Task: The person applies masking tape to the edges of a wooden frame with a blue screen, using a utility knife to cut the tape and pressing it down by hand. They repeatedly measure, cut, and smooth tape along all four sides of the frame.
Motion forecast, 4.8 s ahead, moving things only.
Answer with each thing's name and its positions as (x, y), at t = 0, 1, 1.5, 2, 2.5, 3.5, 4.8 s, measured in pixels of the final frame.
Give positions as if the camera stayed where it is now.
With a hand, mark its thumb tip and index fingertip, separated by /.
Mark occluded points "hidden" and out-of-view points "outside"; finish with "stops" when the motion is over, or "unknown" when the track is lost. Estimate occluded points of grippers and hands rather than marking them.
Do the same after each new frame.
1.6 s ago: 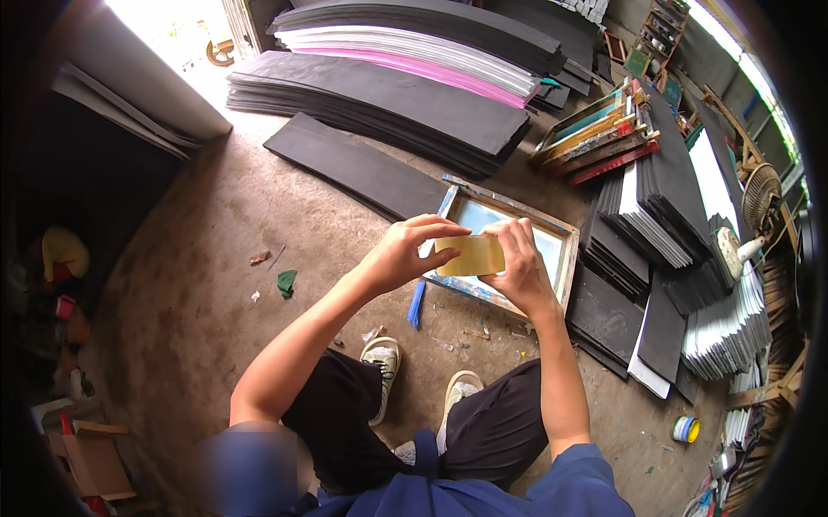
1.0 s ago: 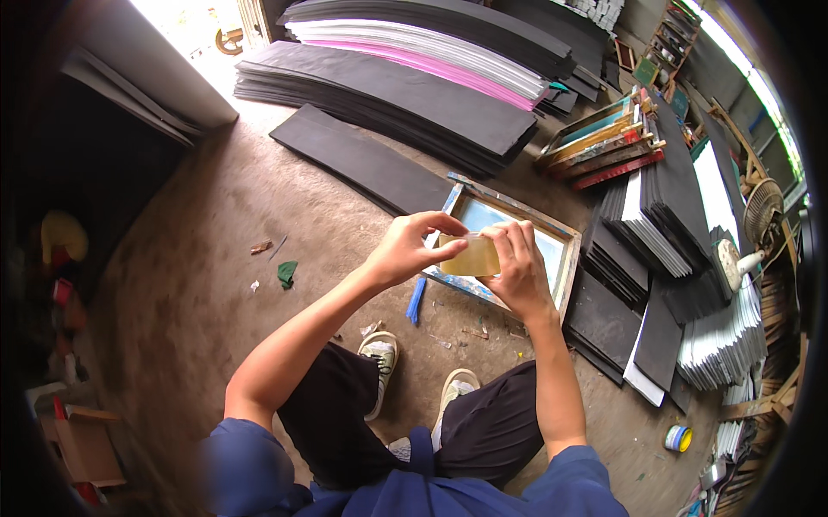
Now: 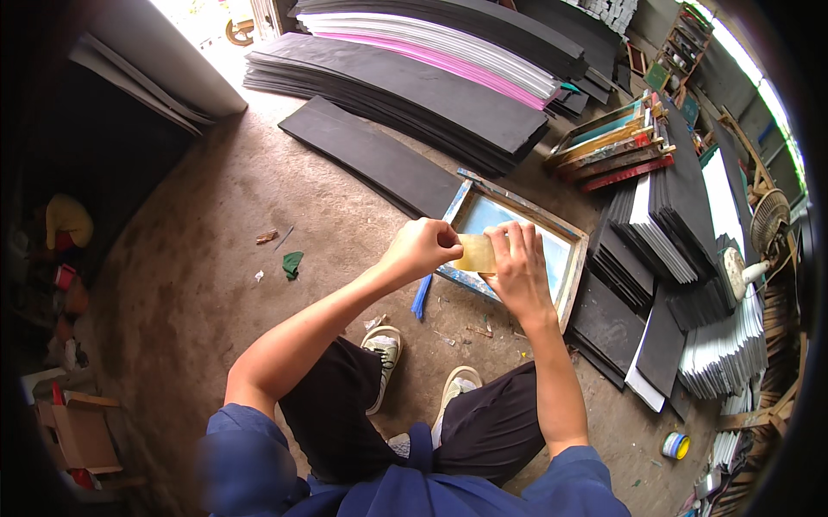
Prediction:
roll of clear yellowish tape: (475, 253) (479, 228) (523, 246) (470, 237) (449, 251) (385, 236) (398, 247)
left hand: (459, 249)/(451, 244) (476, 217)/(472, 223) (497, 239)/(483, 207) (484, 247)/(464, 233) (468, 260)/(441, 246) (405, 219)/(386, 225) (409, 235)/(394, 238)
right hand: (489, 265)/(491, 232) (477, 227)/(483, 220) (535, 222)/(540, 222) (511, 221)/(517, 222) (547, 226)/(551, 229) (594, 279)/(594, 282) (550, 332)/(573, 340)

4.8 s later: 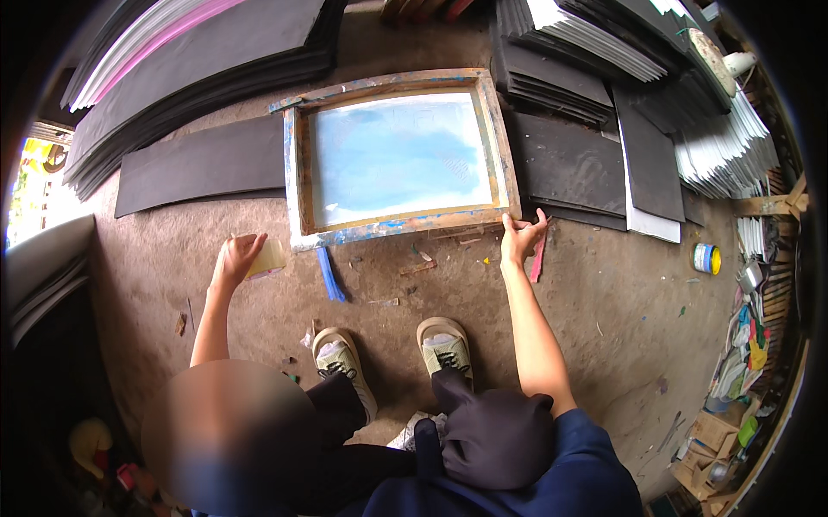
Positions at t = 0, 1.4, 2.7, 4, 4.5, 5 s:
roll of clear yellowish tape: (264, 258) (293, 247) (285, 245) (297, 247) stops
blue utility knife: (330, 275) (330, 275) (330, 275) (327, 259) (327, 275) (321, 213)
left hand: (264, 236)/(257, 247) (302, 226)/(285, 238) (269, 224)/(263, 220) (314, 230)/(298, 233) (314, 232)/(302, 228) (307, 233)/(293, 234)
right hand: (507, 217)/(541, 211) (523, 214)/(549, 225) (369, 271)/(377, 261) (320, 257)/(332, 257) (320, 270)/(331, 276) (323, 236)/(336, 218)

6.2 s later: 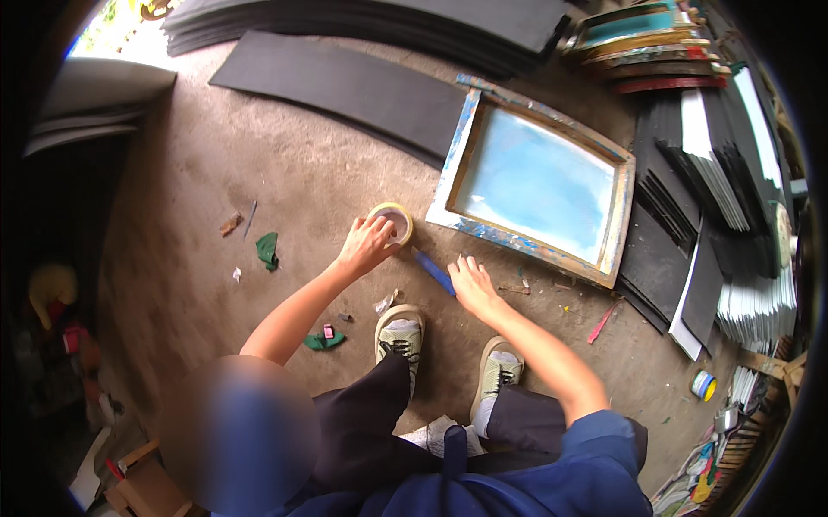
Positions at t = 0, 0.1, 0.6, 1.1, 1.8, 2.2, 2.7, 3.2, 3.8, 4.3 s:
strip of clear tape: (517, 243) (517, 243) (549, 237) (520, 236) (520, 245) (523, 246) (524, 251) (551, 244) (530, 247) (523, 244)
left hand: (401, 247)/(395, 232) (408, 241)/(401, 229) (463, 227)/(459, 209) (430, 222)/(440, 200) (450, 209)/(448, 202) (449, 207)/(445, 202) (444, 231)/(437, 225) (452, 208)/(450, 197) (443, 209)/(435, 205) (444, 209)/(438, 204)
right hand: (462, 282)/(458, 268) (486, 278)/(477, 269) (642, 285)/(643, 277) (602, 276)/(608, 265) (601, 275)/(606, 270) (604, 282)/(609, 278) (607, 288)/(610, 287) (647, 278)/(647, 276) (623, 276)/(625, 277) (603, 270)/(608, 269)

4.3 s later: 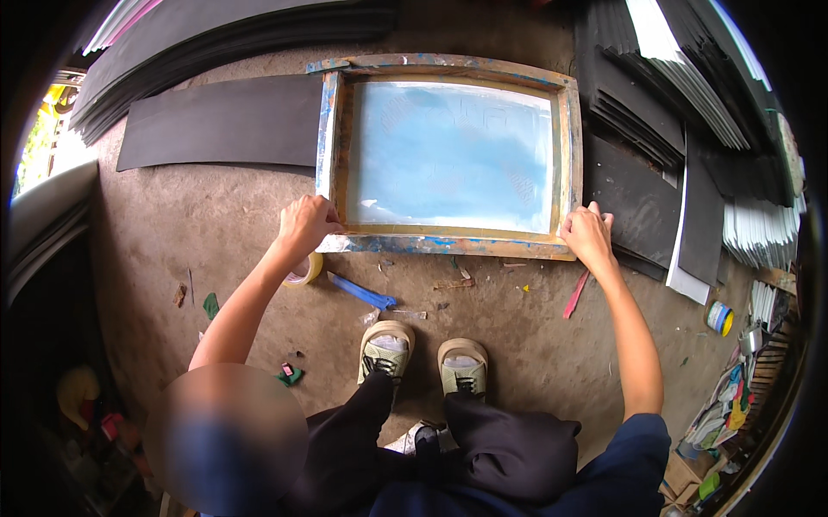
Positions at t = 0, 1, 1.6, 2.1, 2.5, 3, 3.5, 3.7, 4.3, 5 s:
strip of clear tape: (453, 230) (448, 228) (449, 227) (451, 228) (453, 229) (451, 229) (436, 235) stops
left hand: (339, 229)/(333, 225) (339, 228)/(337, 224) (336, 220)/(340, 221) (338, 221)/(341, 221) (337, 222)/(340, 220) (337, 216)/(341, 196) (386, 194)/(417, 182) (425, 214)/(463, 217) (506, 240)/(536, 243) (531, 249)/(549, 251)
right hand: (562, 235)/(569, 232) (558, 228)/(558, 227) (556, 230)/(558, 228) (559, 231)/(557, 227) (559, 226)/(559, 219) (559, 220)/(559, 214) (566, 210)/(586, 186) (559, 207)/(581, 185) stops

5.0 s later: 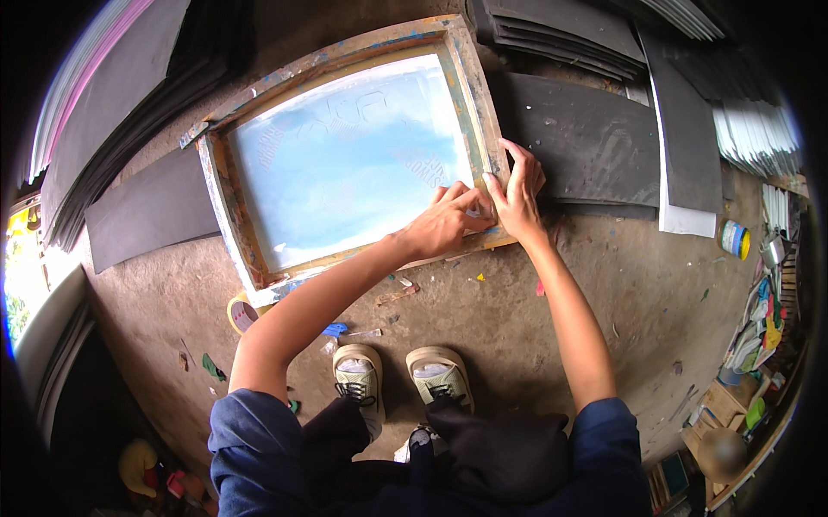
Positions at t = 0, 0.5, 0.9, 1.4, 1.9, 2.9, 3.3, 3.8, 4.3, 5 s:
left hand: (469, 235)/(492, 231) (461, 218)/(495, 217) (449, 205)/(488, 204) (252, 252)/(231, 246) (244, 256)/(261, 257) (247, 253)/(263, 247) stops
right hand: (487, 176)/(505, 141) (487, 177)/(504, 143) (487, 176)/(505, 142) (484, 214)/(467, 172) (459, 226)/(428, 180) (379, 247)/(341, 191) (288, 266)/(252, 218) (327, 258)/(278, 205) (288, 272)/(283, 263) (277, 269)/(283, 264)

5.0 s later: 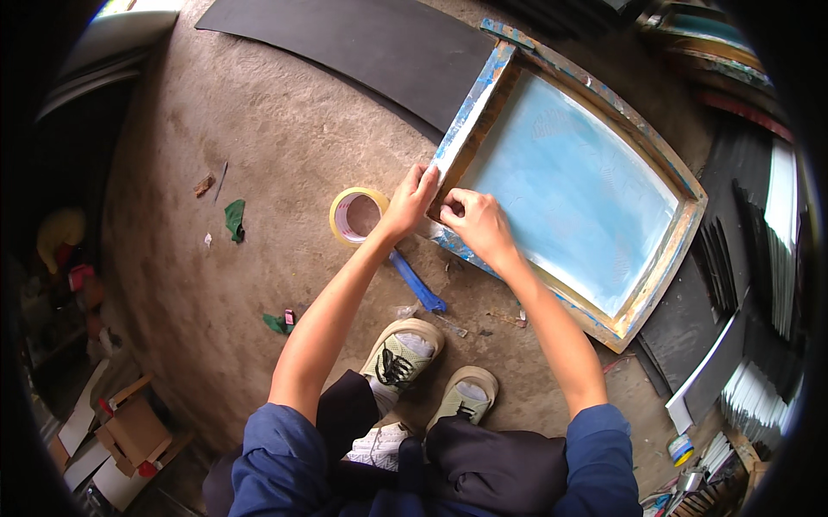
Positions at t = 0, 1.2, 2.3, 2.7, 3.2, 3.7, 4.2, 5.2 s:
left hand: (434, 169)/(435, 178) (431, 169)/(434, 174) (484, 269)/(513, 255) (482, 262)/(512, 252) (593, 346)/(633, 314) (607, 307)/(638, 291) (606, 317)/(620, 294) (436, 236)/(448, 222)
right hand: (445, 210)/(450, 210) (423, 228)/(433, 226) (532, 293)/(547, 279) (603, 339)/(607, 319) (599, 340)/(652, 332) (597, 339)/(650, 331) (592, 340)/(648, 332) (580, 328)/(593, 312)

